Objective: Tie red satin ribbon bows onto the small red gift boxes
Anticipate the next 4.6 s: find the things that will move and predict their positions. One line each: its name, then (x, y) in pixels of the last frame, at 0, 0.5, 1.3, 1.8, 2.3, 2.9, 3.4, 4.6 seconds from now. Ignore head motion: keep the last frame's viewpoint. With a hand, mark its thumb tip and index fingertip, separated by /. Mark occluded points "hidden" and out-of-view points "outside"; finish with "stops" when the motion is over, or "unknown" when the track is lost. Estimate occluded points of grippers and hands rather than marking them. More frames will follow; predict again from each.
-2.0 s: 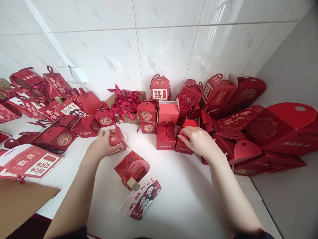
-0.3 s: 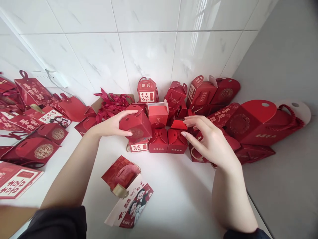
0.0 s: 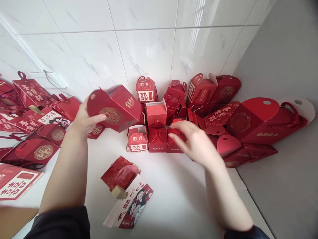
small red box with white double-happiness label: (138, 139) (132, 139) (136, 141) (134, 146) stops
red petal-top gift box with gold emblem: (114, 110) (111, 110) (124, 124) (134, 128) stops
red petal-top gift box with gold emblem: (96, 130) (96, 130) (96, 130) (96, 130) (86, 128) (123, 146) (156, 133) (156, 133)
red petal-top gift box with gold emblem: hidden hidden hidden (83, 115) (83, 115) (83, 115) (86, 116) (133, 82)
left hand: (112, 118)/(111, 98) (106, 118)/(99, 98) (122, 130)/(122, 111) (126, 129)/(126, 113) (91, 130)/(77, 123) (129, 167)/(131, 127) (93, 119)/(85, 114) (126, 93)/(115, 66)
right hand: (176, 134)/(173, 128) (133, 146)/(131, 134) (132, 148)/(128, 144) (133, 159)/(130, 158) (135, 161)/(130, 160) (138, 168)/(152, 114) (158, 138)/(161, 117) (220, 116)/(230, 94)

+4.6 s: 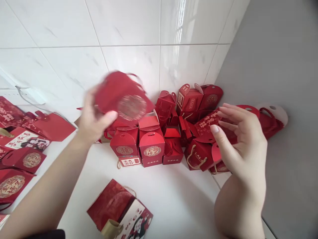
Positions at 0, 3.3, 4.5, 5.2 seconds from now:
red petal-top gift box with gold emblem: (123, 100) (169, 147) stops
red gift box with gold emblem and cord handle: hidden outside hidden (51, 179)
left hand: (117, 112)/(103, 84) (7, 173)/(9, 181) unknown
right hand: (215, 128)/(221, 108) (196, 138)/(195, 132) (190, 141)/(192, 136) (186, 141)/(188, 138)

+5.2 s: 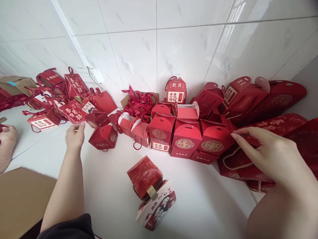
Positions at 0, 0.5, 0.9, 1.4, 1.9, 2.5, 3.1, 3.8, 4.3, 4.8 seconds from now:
crimson petal-top gift box: (97, 119) (97, 119) (100, 119) (103, 129) (110, 160) (151, 207) (181, 184) stops
red gift box with gold emblem and cord handle: (103, 137) (166, 160) stops
orange-red patterned gift box: (145, 176) (145, 176) (145, 176) (145, 176) (145, 176) (186, 214) (220, 216) stops
cartoon wedding couple box with gold handle: (158, 206) (158, 206) (158, 206) (161, 207) (203, 168) (234, 170) (225, 168) (106, 160) (80, 141) (76, 125)
left hand: (90, 123)/(90, 128) (111, 129)/(105, 133) (105, 116)/(90, 114) (107, 129)/(93, 128) (116, 164)/(101, 152) (149, 228)/(148, 181) (180, 198)/(173, 164) (107, 154)/(102, 150) (95, 145)/(87, 143) (103, 125)/(93, 122)
right hand: (236, 137)/(237, 135) (238, 137)/(238, 134) (234, 144)/(232, 139) (173, 193)/(171, 195) (214, 154)/(216, 159) (256, 152)/(255, 153) (255, 155)/(255, 158) (214, 162)/(210, 161) (217, 155)/(214, 154) (229, 150)/(227, 149)

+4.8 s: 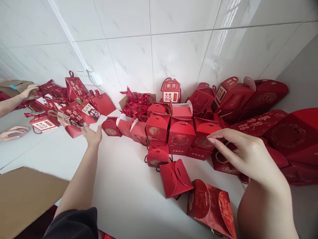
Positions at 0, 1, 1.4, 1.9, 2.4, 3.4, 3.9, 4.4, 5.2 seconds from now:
red ribbon with flower-shaped end: hidden hidden (135, 109) (135, 88) (145, 73) (193, 132) stops
left hand: (102, 125)/(93, 122) (133, 109)/(133, 110) (136, 111)/(136, 111) (133, 88)/(131, 88) (143, 78)/(141, 86) (191, 132)/(190, 138) (189, 131)/(189, 128) (188, 136)/(195, 134) (189, 132)/(193, 130)
right hand: (215, 142)/(213, 141) (225, 139)/(221, 137) (231, 138)/(227, 136) (313, 135)/(306, 133) (283, 136)/(280, 134) (202, 132)/(196, 131) (198, 134)/(198, 137) (199, 136)/(196, 137) (202, 137)/(197, 135)

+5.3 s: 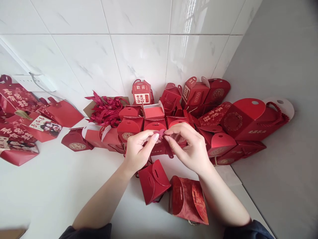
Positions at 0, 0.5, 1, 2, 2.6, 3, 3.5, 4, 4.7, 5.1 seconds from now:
red ribbon with flower-shaped end: (161, 135) (157, 140) (158, 140) (159, 141) (159, 142) (164, 141) (162, 139) (160, 138) (160, 141) (161, 141)
left hand: (157, 136)/(162, 135) (161, 144)/(163, 143) (160, 141)/(161, 143) (162, 139)/(163, 143) (158, 140)/(159, 139) (158, 143)/(164, 142) (156, 141)/(160, 140) (155, 141)/(158, 143) (158, 142)/(160, 145) (159, 143)/(159, 146)
right hand: (169, 138)/(165, 136) (166, 142)/(161, 142) (163, 141)/(161, 141) (167, 141)/(162, 141) (167, 145)/(167, 143) (169, 145)/(167, 141) (166, 141)/(162, 138) (164, 141)/(160, 141) (163, 141)/(164, 146) (162, 143)/(166, 148)

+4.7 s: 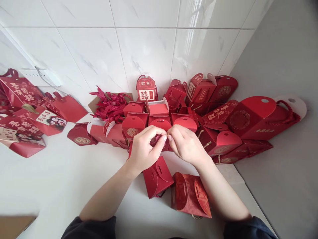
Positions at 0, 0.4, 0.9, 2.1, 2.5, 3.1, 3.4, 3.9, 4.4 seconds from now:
red ribbon with flower-shaped end: (165, 137) (166, 137) (165, 138) (162, 150) (162, 150) (163, 149) (167, 146) (171, 146) (169, 152)
left hand: (164, 137)/(166, 140) (165, 138)/(164, 141) (164, 138)/(163, 141) (164, 145)/(170, 145) (166, 143)/(170, 146) (166, 141)/(173, 140) (168, 149)/(170, 145) (172, 150)/(171, 147) (173, 158)/(166, 154)
right hand: (168, 137)/(169, 142) (168, 138)/(171, 144) (167, 138)/(170, 143) (170, 148)/(166, 142) (170, 148)/(166, 143) (173, 144)/(169, 143) (174, 145)/(170, 146) (175, 144)/(170, 142) (172, 152)/(172, 152)

